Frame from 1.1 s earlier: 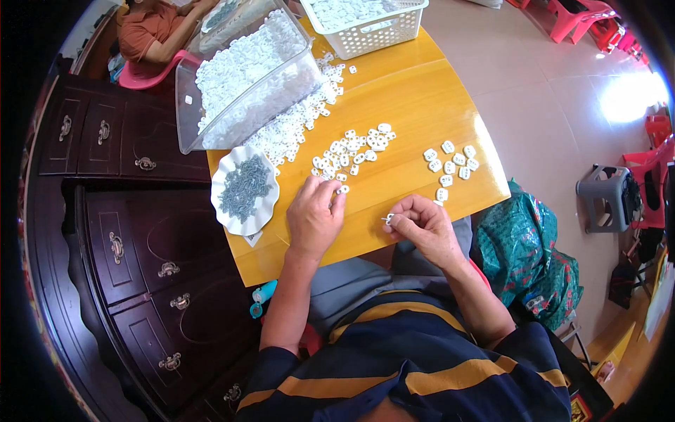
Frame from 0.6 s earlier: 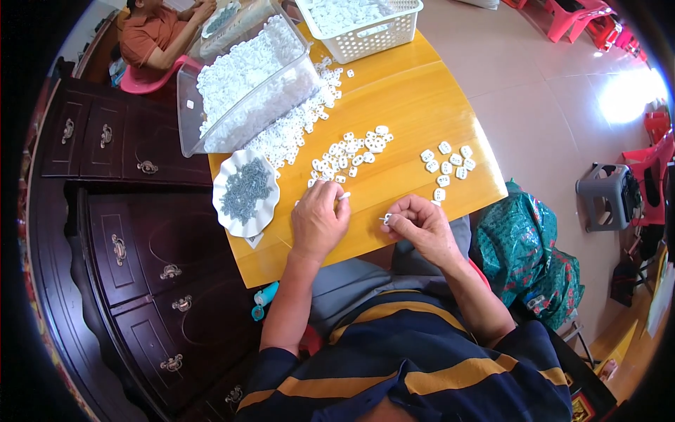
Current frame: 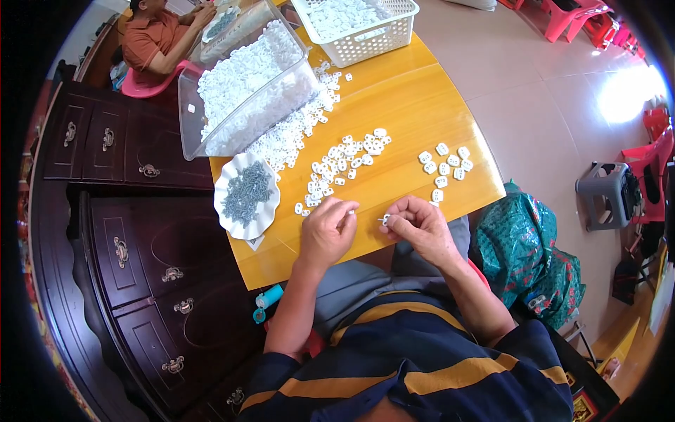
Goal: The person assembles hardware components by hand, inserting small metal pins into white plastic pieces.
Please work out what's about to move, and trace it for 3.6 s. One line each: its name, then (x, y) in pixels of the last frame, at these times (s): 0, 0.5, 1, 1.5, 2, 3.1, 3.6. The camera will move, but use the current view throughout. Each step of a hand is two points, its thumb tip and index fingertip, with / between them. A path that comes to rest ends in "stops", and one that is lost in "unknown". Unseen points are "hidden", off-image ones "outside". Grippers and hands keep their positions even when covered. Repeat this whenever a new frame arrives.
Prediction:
white oval plastic piece with two holes: (351, 212) (349, 210) (368, 215) (374, 218) (375, 219) (386, 221) (384, 226)
left hand: (351, 214)/(354, 208) (350, 212)/(349, 205) (365, 217)/(367, 204) (370, 221)/(372, 206) (372, 222)/(374, 211) (391, 225)/(388, 206) (390, 228)/(387, 210)

